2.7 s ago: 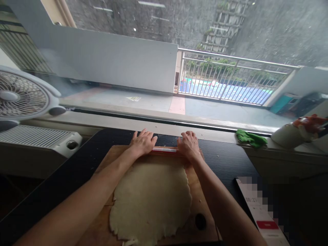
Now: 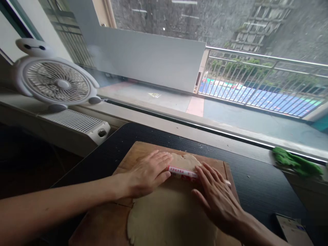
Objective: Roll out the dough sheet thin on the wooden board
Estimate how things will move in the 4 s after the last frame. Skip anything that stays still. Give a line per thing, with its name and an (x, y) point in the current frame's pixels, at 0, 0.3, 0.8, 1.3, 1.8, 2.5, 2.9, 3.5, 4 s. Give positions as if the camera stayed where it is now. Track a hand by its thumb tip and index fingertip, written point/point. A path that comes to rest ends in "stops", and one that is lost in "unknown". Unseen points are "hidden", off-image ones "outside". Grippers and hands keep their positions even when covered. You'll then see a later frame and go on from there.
wooden rolling pin with red and white label: (184, 174) (182, 155) (189, 166) (186, 170) (185, 174) (186, 160) (182, 181) (181, 173) (182, 158)
left hand: (171, 168)/(177, 156) (177, 141)/(176, 134) (182, 150)/(180, 142) (178, 161)/(178, 146) (173, 170)/(177, 153) (178, 150)/(178, 138) (161, 188)/(170, 167) (167, 168)/(171, 150) (172, 153)/(173, 142)
right hand: (195, 182)/(195, 162) (196, 147)/(199, 139) (205, 157)/(206, 149) (200, 170)/(200, 157) (199, 180)/(199, 163) (197, 156)/(202, 146) (196, 203)/(197, 176) (195, 177)/(197, 158) (194, 156)/(195, 144)

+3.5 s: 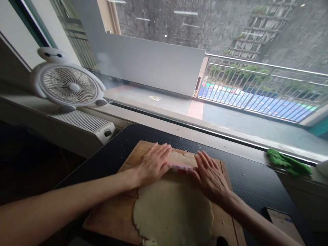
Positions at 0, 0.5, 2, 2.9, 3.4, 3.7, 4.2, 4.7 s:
wooden rolling pin with red and white label: (181, 169) (182, 156) (202, 163) (200, 164) (199, 174) (200, 177) (203, 180) (201, 180)
left hand: (168, 164)/(172, 149) (173, 151)/(174, 141) (205, 143)/(205, 139) (202, 151)/(202, 150) (208, 153)/(207, 152) (212, 158)/(210, 154) (210, 159)/(205, 149) (206, 159)/(202, 150)
right hand: (194, 173)/(195, 156) (193, 154)/(194, 144) (214, 185)/(214, 171) (202, 190)/(206, 178) unknown

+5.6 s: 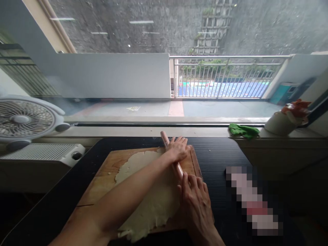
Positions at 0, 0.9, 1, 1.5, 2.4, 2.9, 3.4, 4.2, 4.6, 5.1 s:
wooden rolling pin with red and white label: (177, 167) (153, 191) (149, 191) (152, 200) (142, 208) (136, 212) (135, 208) (135, 226) (136, 209) (131, 206)
left hand: (190, 144)/(187, 139) (137, 212)/(146, 193) (134, 208)/(142, 189) (126, 232)/(139, 209) outside/(130, 225) outside/(121, 222) (99, 234)/(114, 214) (107, 236)/(122, 216) (106, 227)/(118, 209) (102, 217)/(115, 201)
right hand: (183, 187)/(182, 173) (170, 179)/(168, 162) (160, 170)/(161, 156) (174, 182)/(168, 166) (136, 168)/(138, 154) (148, 163)/(150, 152) (155, 170)/(156, 158) (160, 201)/(158, 180) (158, 181)/(159, 164) (155, 197)/(159, 177)

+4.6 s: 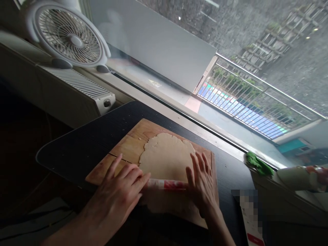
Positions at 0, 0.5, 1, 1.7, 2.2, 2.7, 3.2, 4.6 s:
wooden rolling pin with red and white label: (166, 184) (161, 180) (152, 174) (166, 192) (164, 195) (166, 195) (124, 160) (121, 158)
left hand: (141, 187)/(153, 177) (138, 176)/(151, 169) (127, 163)/(142, 159) (172, 176)/(172, 159) (162, 188)/(168, 167) (167, 182)/(172, 161) (97, 175)/(112, 157) (101, 174)/(110, 157)
right hand: (188, 171)/(192, 156) (181, 183)/(187, 167) (171, 187)/(176, 167) unknown

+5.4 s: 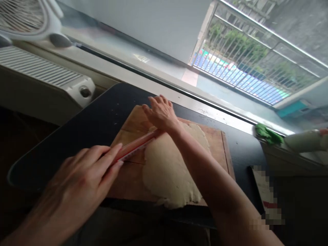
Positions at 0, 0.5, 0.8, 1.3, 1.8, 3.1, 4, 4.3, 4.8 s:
wooden rolling pin with red and white label: (136, 146) (140, 139) (143, 142) (170, 138) (174, 132) (184, 129) (193, 123) (191, 130) (190, 129)
right hand: (145, 110)/(151, 102) (143, 101)/(152, 99) (154, 107)/(160, 109) (184, 131)/(185, 122) (197, 120)/(193, 119) (202, 129)/(202, 135) (216, 118)/(212, 120) (210, 129)/(206, 128) (210, 127)/(206, 127)

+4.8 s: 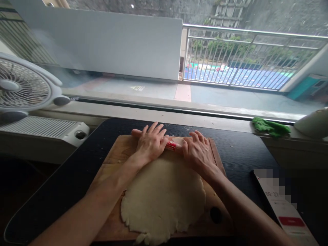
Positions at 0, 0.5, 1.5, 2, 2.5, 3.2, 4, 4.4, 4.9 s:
wooden rolling pin with red and white label: (170, 144) (177, 160) (198, 157) (196, 159) (196, 164) (205, 165) (206, 165) (207, 164) (204, 168)
left hand: (168, 134)/(169, 130) (178, 139)/(179, 135) (207, 128)/(202, 129) (204, 141)/(200, 134) (197, 145)/(196, 136) (216, 140)/(210, 132) (213, 142)/(209, 134) (215, 140)/(209, 133) (205, 150)/(203, 139)
right hand: (187, 138)/(186, 138) (191, 178)/(191, 175) (215, 181)/(213, 170) (215, 180)/(213, 168) (213, 190)/(211, 174) (222, 192)/(220, 177) (224, 191)/(222, 175) (228, 188)/(225, 173) (224, 195)/(221, 179)

